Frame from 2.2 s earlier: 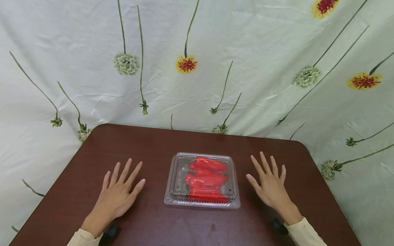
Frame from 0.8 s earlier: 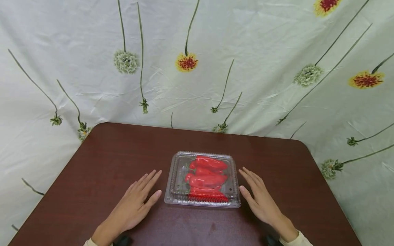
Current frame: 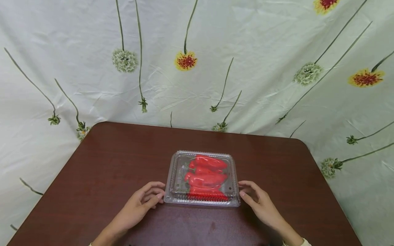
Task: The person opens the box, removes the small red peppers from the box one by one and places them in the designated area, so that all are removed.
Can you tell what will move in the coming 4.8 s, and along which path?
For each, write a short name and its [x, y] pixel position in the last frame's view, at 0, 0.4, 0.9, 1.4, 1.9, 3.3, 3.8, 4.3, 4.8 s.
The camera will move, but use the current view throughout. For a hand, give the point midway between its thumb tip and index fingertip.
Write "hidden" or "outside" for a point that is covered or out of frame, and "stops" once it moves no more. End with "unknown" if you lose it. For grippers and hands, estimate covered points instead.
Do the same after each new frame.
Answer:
left hand: [157, 190] [156, 191] [158, 193] [160, 192] [159, 192] [165, 197] [163, 193] [161, 187] [160, 180]

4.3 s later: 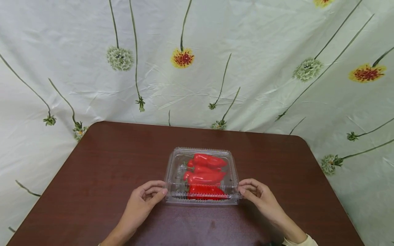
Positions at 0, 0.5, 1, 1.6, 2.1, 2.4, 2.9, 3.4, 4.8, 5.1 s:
clear plastic box with hinged lid: [202, 176] [202, 175] [202, 173] [203, 171] [203, 167] [203, 164] [203, 161] [202, 161] [201, 167] [201, 168]
left hand: [160, 187] [158, 180] [158, 169] [161, 150] [164, 134] [165, 125] [169, 123] [169, 127] [169, 138] [166, 138]
right hand: [232, 187] [233, 182] [235, 171] [236, 152] [234, 138] [232, 131] [231, 123] [225, 131] [220, 140] [221, 141]

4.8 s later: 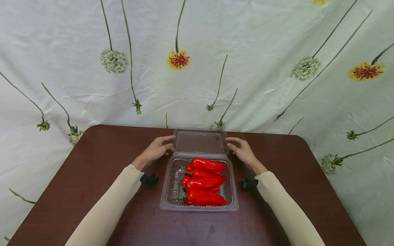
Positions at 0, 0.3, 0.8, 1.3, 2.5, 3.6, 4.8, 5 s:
left hand: [166, 140] [163, 140] [162, 156] [163, 180] stops
right hand: [218, 141] [219, 142] [220, 143] [220, 143] [213, 156] [188, 197] [184, 201] [185, 201]

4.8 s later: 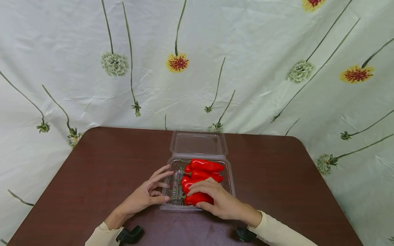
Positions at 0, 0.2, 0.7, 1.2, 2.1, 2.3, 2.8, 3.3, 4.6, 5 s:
small red pepper: [203, 199] [203, 199] [206, 195] [213, 180] [236, 154] stops
right hand: [184, 201] [184, 201] [186, 196] [197, 179] [224, 145] [226, 142] [229, 146] [230, 148] [231, 145] [220, 147]

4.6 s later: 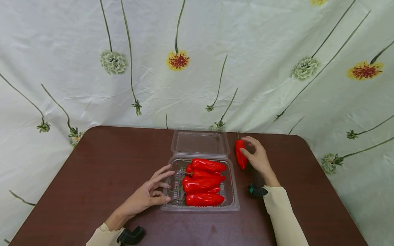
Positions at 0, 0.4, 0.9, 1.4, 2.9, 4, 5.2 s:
small red pepper: [201, 184] [201, 184] [201, 184] [201, 184] [201, 185] [209, 174] [229, 153]
right hand: [233, 144] [222, 146] [208, 159] [194, 181] [189, 193] [195, 178] [216, 148]

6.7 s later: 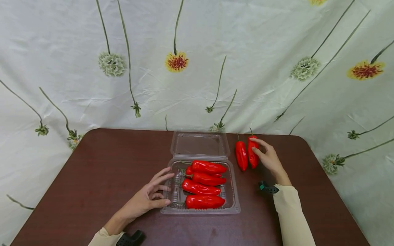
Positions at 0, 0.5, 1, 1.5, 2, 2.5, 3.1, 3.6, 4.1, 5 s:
right hand: [243, 143] [243, 146] [242, 148] [243, 146] [244, 145] [231, 143] [207, 164] [194, 188] [193, 196] [189, 200]

